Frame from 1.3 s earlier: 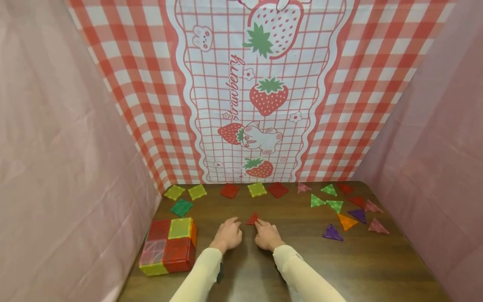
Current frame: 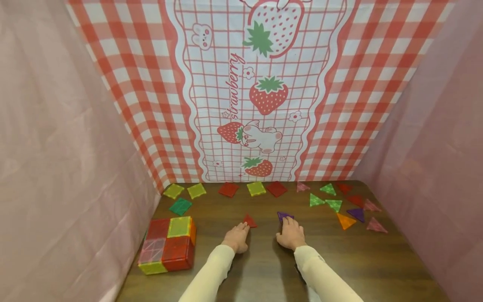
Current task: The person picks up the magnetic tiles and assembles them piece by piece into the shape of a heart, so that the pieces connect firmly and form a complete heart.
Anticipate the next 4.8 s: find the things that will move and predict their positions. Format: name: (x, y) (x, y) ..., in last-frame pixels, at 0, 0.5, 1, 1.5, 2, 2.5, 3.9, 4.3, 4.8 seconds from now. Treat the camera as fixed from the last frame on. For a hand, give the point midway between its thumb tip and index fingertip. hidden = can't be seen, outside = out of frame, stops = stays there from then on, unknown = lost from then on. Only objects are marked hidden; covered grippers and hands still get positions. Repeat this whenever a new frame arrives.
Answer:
purple triangular magnetic tile: (285, 217) (260, 218) (256, 218) (257, 218) (252, 218) stops
orange triangular magnetic tile: (346, 221) (346, 221) (346, 221) (346, 221) (346, 221) (344, 220) (273, 219) (264, 220) (260, 221)
left hand: (250, 234) (251, 235) (252, 234) (256, 232) (251, 232) (251, 232) (250, 232) (251, 232) (242, 224)
right hand: (285, 224) (264, 227) (260, 228) (265, 227) (321, 214) (346, 230) (276, 226) (268, 227) (269, 221)

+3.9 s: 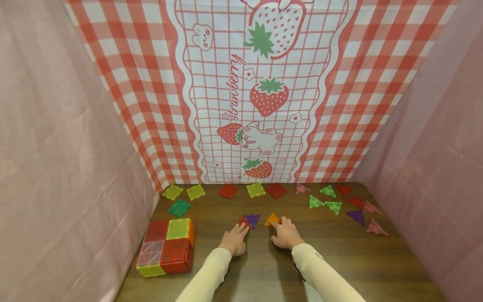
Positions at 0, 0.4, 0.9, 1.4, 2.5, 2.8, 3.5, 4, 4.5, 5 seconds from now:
red triangular magnetic tile: (243, 222) (243, 223) (244, 226) (245, 225) (248, 206) (248, 205) (249, 201) (250, 202) (250, 204) (251, 209)
purple triangular magnetic tile: (252, 220) (252, 220) (251, 221) (253, 220) (255, 206) (256, 204) (257, 200) (258, 201) (258, 208) (258, 214)
orange triangular magnetic tile: (272, 221) (263, 222) (260, 223) (262, 223) (264, 206) (263, 205) (264, 202) (265, 201) (265, 201) (265, 209)
left hand: (250, 234) (250, 234) (242, 226) (245, 225) (251, 205) (252, 204) (253, 202) (253, 204) (253, 212) (256, 216)
right hand: (276, 228) (268, 229) (268, 223) (268, 222) (268, 205) (267, 206) (268, 201) (268, 201) (269, 212) (268, 215)

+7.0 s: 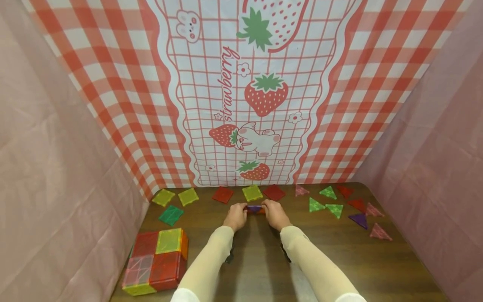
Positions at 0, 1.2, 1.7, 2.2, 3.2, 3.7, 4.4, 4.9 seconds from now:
light green triangular magnetic tile: (315, 206) (315, 206) (318, 206) (309, 210) (261, 232) (255, 233) stops
light green triangular magnetic tile: (336, 210) (336, 210) (336, 210) (336, 210) (336, 210) (336, 210) (325, 215) (285, 225)
left hand: (251, 206) (251, 206) (239, 216) (238, 228) (262, 241) (255, 242) stops
right hand: (266, 205) (267, 204) (304, 201) (308, 216) (269, 237) (316, 212) (321, 221) (292, 233)

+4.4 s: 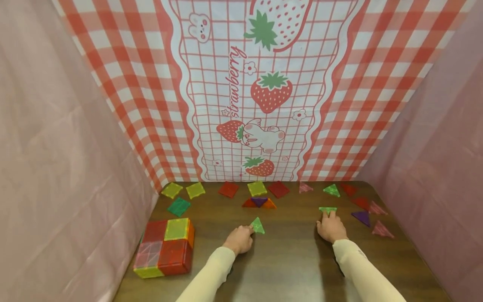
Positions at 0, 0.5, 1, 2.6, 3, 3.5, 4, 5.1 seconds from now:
light green triangular magnetic tile: (257, 226) (256, 226) (255, 228) (248, 226) stops
light green triangular magnetic tile: (328, 211) (288, 219) (262, 224) (256, 224) stops
pink triangular magnetic tile: (382, 230) (382, 230) (382, 230) (372, 228) (341, 227) (288, 225) (264, 229) (265, 228)
right hand: (323, 217) (295, 228) (271, 231) (371, 238) (345, 233) (294, 229) (271, 231) (271, 229)

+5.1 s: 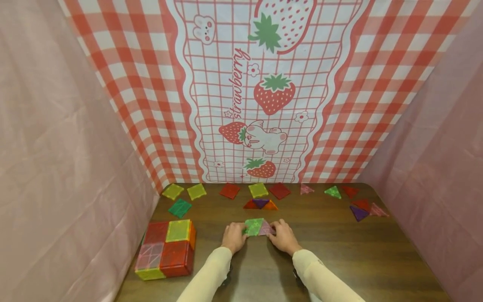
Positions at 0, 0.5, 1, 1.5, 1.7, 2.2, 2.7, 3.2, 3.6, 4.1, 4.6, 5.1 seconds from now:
light green triangular magnetic tile: (249, 228) (250, 221) (253, 215) stops
light green triangular magnetic tile: (257, 225) (259, 218) (260, 213) stops
pink triangular magnetic tile: (266, 229) (268, 222) (269, 216) stops
purple triangular magnetic tile: (358, 213) (358, 213) (358, 213) (358, 213) (358, 213) (358, 213) (361, 211) (340, 216) (302, 224) (274, 235) (269, 234) (264, 235)
left hand: (252, 230) (251, 217) (254, 211) (256, 211) (255, 211) (255, 211) (249, 218) (251, 225) (261, 233) (274, 237) (272, 243) (264, 242)
right hand: (273, 230) (273, 221) (275, 215) (277, 213) (277, 213) (300, 213) (354, 220) (339, 225) (309, 232) (281, 243) (280, 242) (333, 211)

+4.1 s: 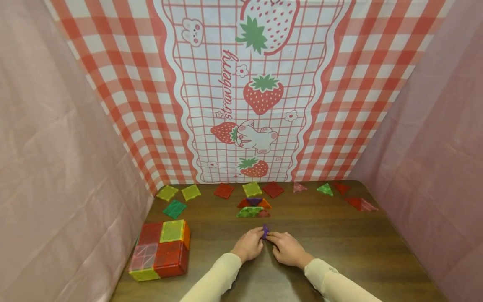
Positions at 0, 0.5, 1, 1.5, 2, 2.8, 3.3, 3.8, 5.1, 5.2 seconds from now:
purple triangular magnetic tile: (265, 232) (261, 231) (255, 233) (256, 232) (255, 231) (253, 232) stops
red triangular magnetic tile: (355, 203) (355, 203) (355, 203) (355, 203) (346, 204) (319, 214) (288, 226) (259, 232) stops
pink triangular magnetic tile: (368, 206) (368, 206) (368, 206) (367, 204) (359, 208) (349, 217) (348, 218) (348, 218) (339, 217) (338, 217)
left hand: (267, 235) (265, 241) (258, 240) (256, 241) stops
right hand: (274, 240) (273, 240) (325, 207) (354, 204) (348, 212) (320, 222) (292, 230) (269, 238) unknown

